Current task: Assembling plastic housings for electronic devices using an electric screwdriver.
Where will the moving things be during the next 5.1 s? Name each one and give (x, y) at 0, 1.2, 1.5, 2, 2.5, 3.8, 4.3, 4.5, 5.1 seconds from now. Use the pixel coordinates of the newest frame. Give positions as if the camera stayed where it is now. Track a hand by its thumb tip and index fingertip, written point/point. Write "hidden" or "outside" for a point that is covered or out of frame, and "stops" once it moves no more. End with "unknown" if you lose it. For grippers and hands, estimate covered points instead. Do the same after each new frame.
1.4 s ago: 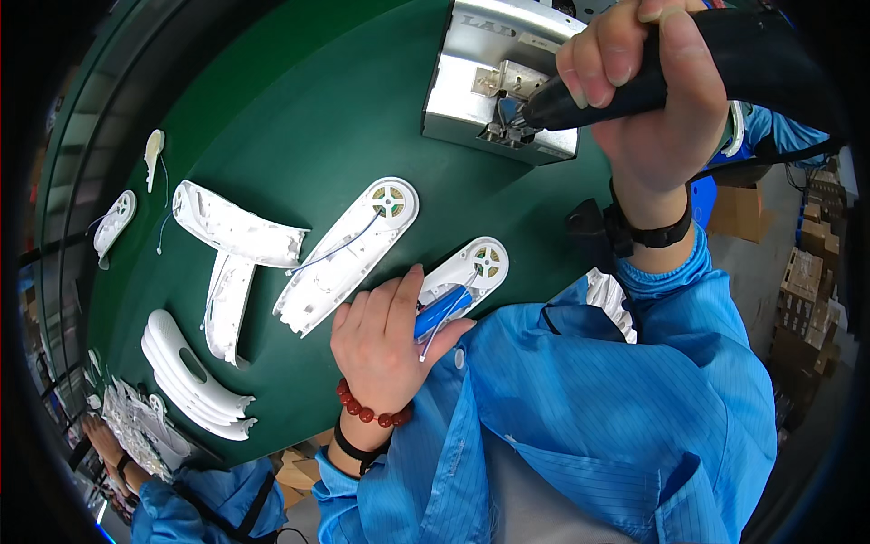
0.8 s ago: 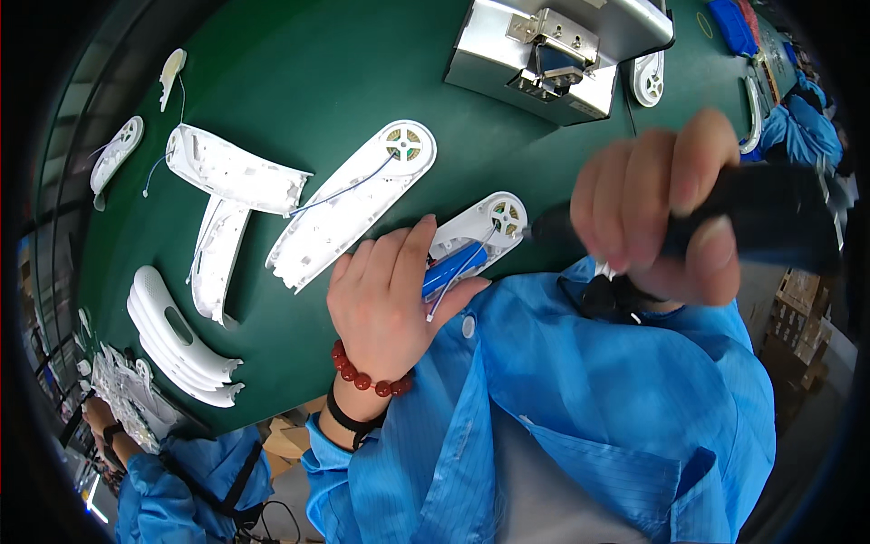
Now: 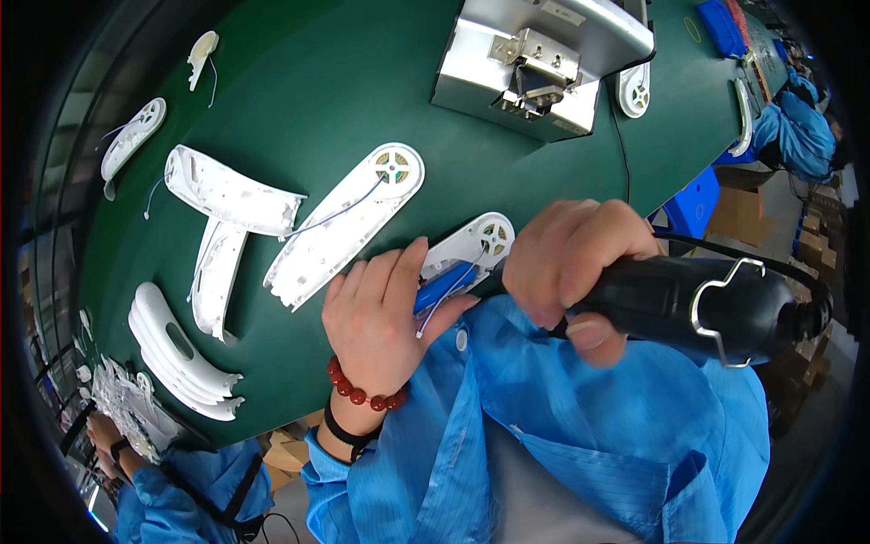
black electric screwdriver: (666, 299) (654, 150) (513, 286) (584, 230) (788, 84) (770, 93) (822, 146) (801, 124) (791, 146)
white housing with blue battery: (438, 283) (443, 265) (441, 269) (441, 264) (88, 167) (206, 107) stops
white housing with speaker and wire: (132, 139) (132, 139) (132, 139) (132, 139) (132, 139) (132, 139) outside hidden (163, 66)
left hand: (465, 302)/(420, 244) (464, 283)/(412, 228) (463, 287)/(414, 232) (464, 292)/(412, 231) (112, 153)/(86, 164) (110, 338)/(99, 320) outside outside (214, 101)/(211, 51)
right hand: (564, 347)/(573, 283) (705, 139)/(632, 89) (534, 279)/(515, 179) (438, 269)/(459, 197) unknown

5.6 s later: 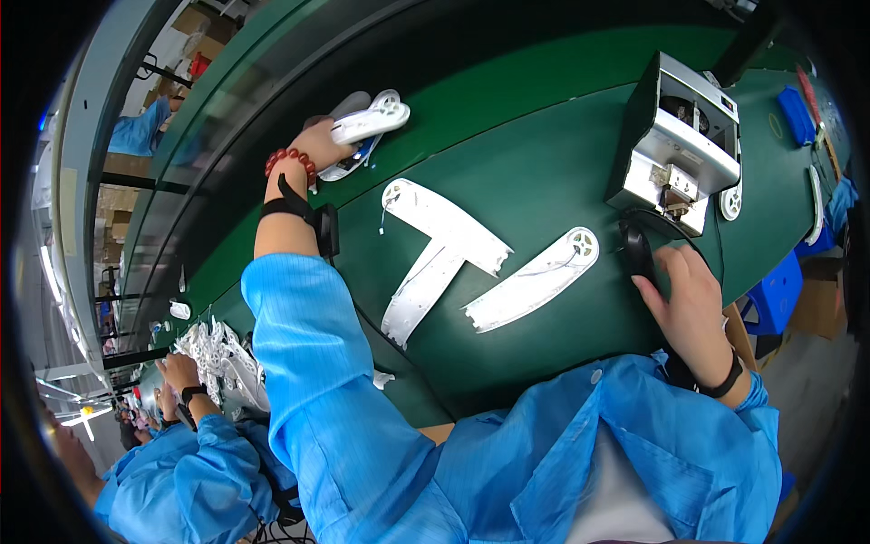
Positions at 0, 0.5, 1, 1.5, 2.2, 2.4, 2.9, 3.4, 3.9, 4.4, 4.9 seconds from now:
black electric screwdriver: (642, 258) (631, 303) (631, 303) (631, 303) (631, 303) (631, 303) (631, 303) (631, 303) (631, 303) (631, 303) (721, 345)
white housing with speaker and wire: (534, 282) (512, 219) (453, 234) (470, 250) (702, 305) (726, 405) hidden hidden hidden hidden hidden
white housing with speaker and wire: (446, 224) (446, 224) (446, 224) (478, 222) (706, 258) hidden hidden hidden hidden hidden hidden
white housing with wire: (421, 290) (421, 290) (421, 290) (421, 290) (657, 352) hidden hidden hidden hidden hidden hidden
white housing with speaker and wire: (356, 126) (401, 142) (337, 173) (318, 255) (647, 255) (761, 345) hidden hidden hidden hidden hidden
white slotted cover: (343, 112) (341, 152) (342, 212) (353, 301) (709, 327) (770, 374) hidden hidden hidden hidden hidden
left hand: (355, 147)/(339, 124) (377, 167)/(369, 142) (346, 212)/(339, 212) (354, 277)/(352, 253) (661, 352)/(664, 296) (744, 382)/(745, 352) (706, 405)/(703, 388) (332, 322)/(297, 301) (326, 350)/(285, 333) (328, 360)/(292, 339) (388, 314)/(389, 300)
right hand: (640, 289)/(659, 256) (513, 207)/(532, 182) (457, 233)/(470, 227) (473, 250)/(476, 202) (699, 353)/(681, 294) (748, 393)/(736, 365) (725, 390)/(716, 379) (690, 370)/(687, 358) (670, 335)/(619, 373) (655, 333)/(672, 312) (700, 365)/(718, 307)

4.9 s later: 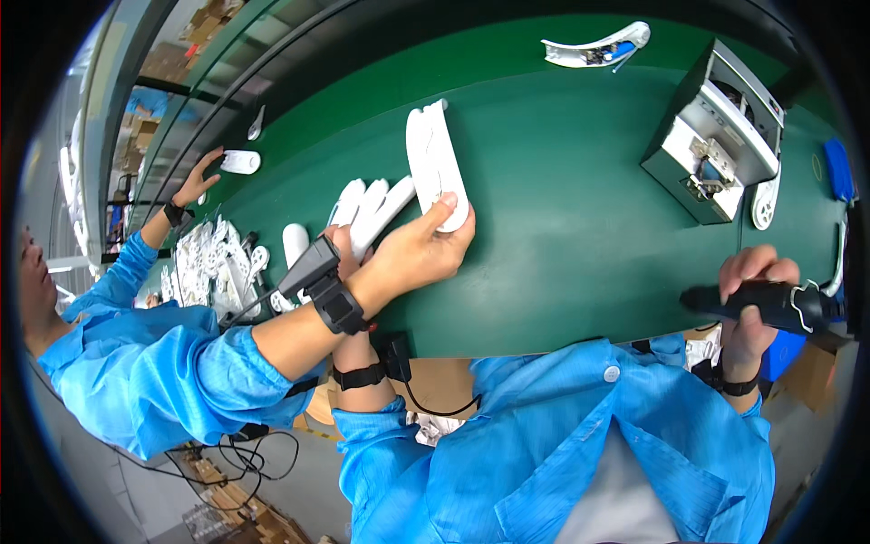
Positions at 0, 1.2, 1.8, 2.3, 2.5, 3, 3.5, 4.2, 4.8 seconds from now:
black electric screwdriver: (768, 303) (804, 280) (826, 178) (810, 169) (805, 169) (795, 155) (809, 181) (798, 161) (738, 170)
white housing with speaker and wire: (436, 166) (506, 189) (566, 248) (566, 252) (571, 253) (570, 252) (575, 252) stops
left hand: (430, 211)/(437, 195) (518, 191)/(540, 164) (574, 287)/(594, 232) (565, 285)/(601, 254) (571, 286)/(607, 255) (573, 285)/(608, 253) unknown
right hand: (743, 324)/(766, 271) (791, 278)/(784, 257) (810, 155)/(800, 149) (802, 141)/(790, 138) (793, 143)/(788, 142) (772, 142)/(766, 134) (808, 169)/(788, 144) (795, 142)/(775, 131) (710, 167)/(689, 151)

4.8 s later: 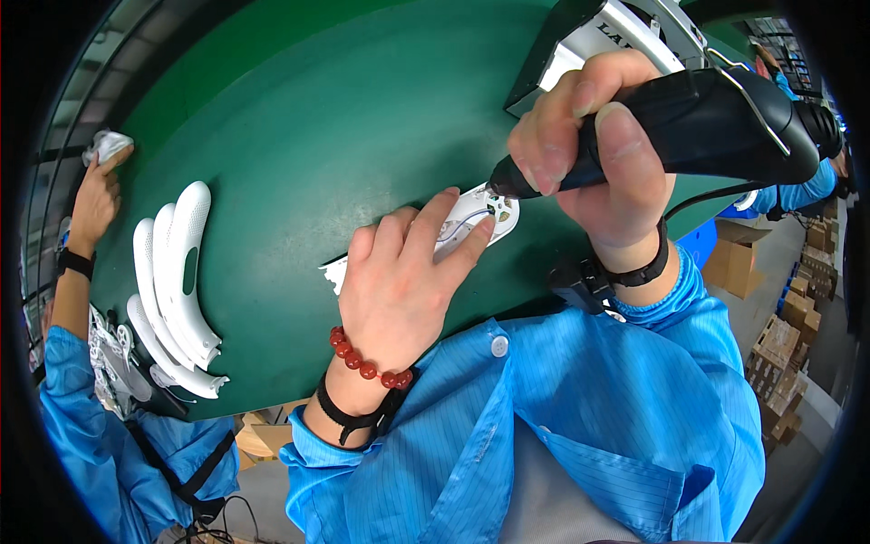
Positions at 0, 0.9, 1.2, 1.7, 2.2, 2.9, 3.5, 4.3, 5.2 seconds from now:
black electric screwdriver: (666, 129) (761, 165) (774, 150) (767, 132) (774, 147) (673, 237) (653, 223) (763, 161) (656, 224)
left hand: (452, 261)/(482, 226) (443, 268)/(473, 228) (440, 271)/(471, 229) (439, 272)/(470, 229) (442, 274)/(470, 231) (450, 263)/(475, 225) (447, 264)/(471, 228) (436, 270)/(453, 223) (441, 270)/(440, 244)
right hand: (615, 127)/(573, 100) (740, 135)/(695, 118) (785, 133)/(761, 106) (767, 103)/(734, 92) (760, 103)/(729, 106) (651, 252)/(613, 194) (623, 244)/(595, 193) (790, 161)/(761, 120) (670, 244)/(610, 162)

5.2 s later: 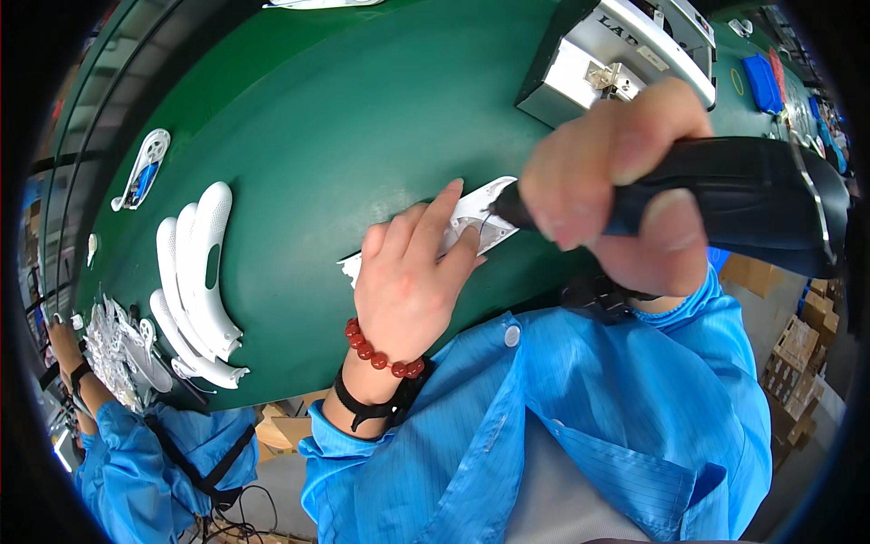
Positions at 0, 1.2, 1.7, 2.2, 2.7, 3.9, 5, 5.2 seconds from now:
black electric screwdriver: (673, 197) (629, 184) (629, 222) (507, 280) (497, 293) (790, 183) (636, 139) (632, 140)
white housing with speaker and wire: (442, 228) (437, 234) (409, 241) outside outside outside hidden hidden
white housing with speaker and wire: (324, 3) (324, 3) (324, 3) (324, 3) outside (403, 343) stops
white housing with blue battery: (143, 170) (143, 170) (143, 170) (143, 170) (143, 170) (388, 254) (396, 263) (395, 260)
left hand: (465, 263)/(464, 237) (462, 258)/(463, 241) (451, 264)/(449, 247) outside outside (375, 267)/(349, 200) (414, 271)/(390, 218) (419, 274)/(391, 216)
right hand: (687, 213)/(626, 141) (551, 207)/(537, 144) (441, 274)/(446, 215) (398, 292)/(408, 251) (393, 302)/(400, 265) (750, 130)/(739, 99) (540, 121)/(517, 105) (508, 128)/(499, 120)

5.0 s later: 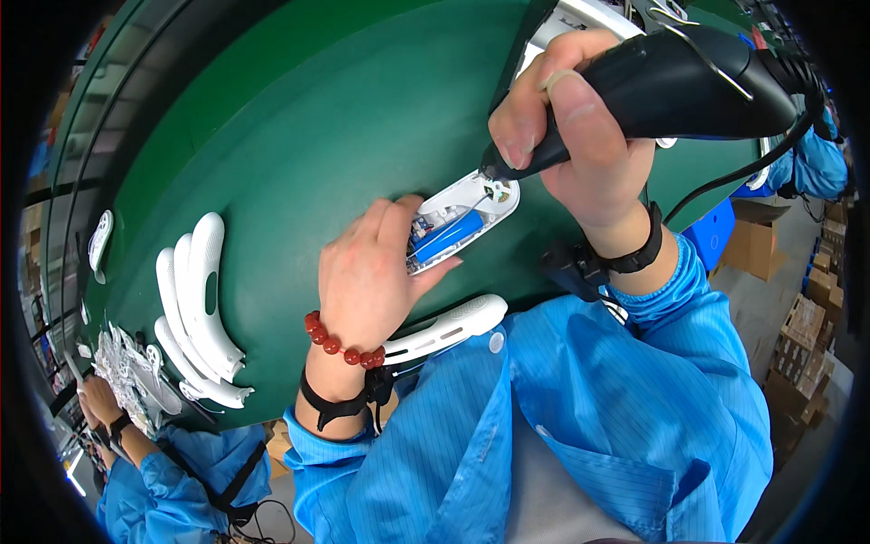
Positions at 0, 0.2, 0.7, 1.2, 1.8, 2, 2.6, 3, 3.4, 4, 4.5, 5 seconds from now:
black electric screwdriver: (646, 98) (642, 100) (709, 118) (728, 103) (695, 112) (667, 168) (638, 190) (675, 219) (753, 146) (698, 132) (594, 140) (577, 136)
white housing with blue battery: (442, 231) (440, 231) (450, 229) (451, 224) (441, 225) (440, 228) (434, 229) (441, 231) (442, 233) (443, 230) (427, 235) (425, 242)
left hand: (442, 259)/(416, 207) (446, 262)/(417, 206) (437, 271)/(434, 208) (432, 271)/(443, 209) (434, 267)/(445, 206) (433, 268)/(446, 204) (440, 270)/(449, 209) (436, 272)/(444, 210) (431, 272)/(440, 210) (441, 267)/(435, 185) (444, 263)/(429, 190) (447, 258)/(431, 194)
right hand: (567, 90)/(546, 79) (541, 97)/(530, 93) (672, 106)/(631, 90) (755, 91)/(713, 61) (700, 91)/(657, 72) (660, 163)/(617, 130) (578, 218)/(563, 175) (574, 251)/(578, 191) (746, 108)/(722, 104) (676, 99)/(658, 89) (526, 132)/(508, 147) (476, 151)/(477, 138)

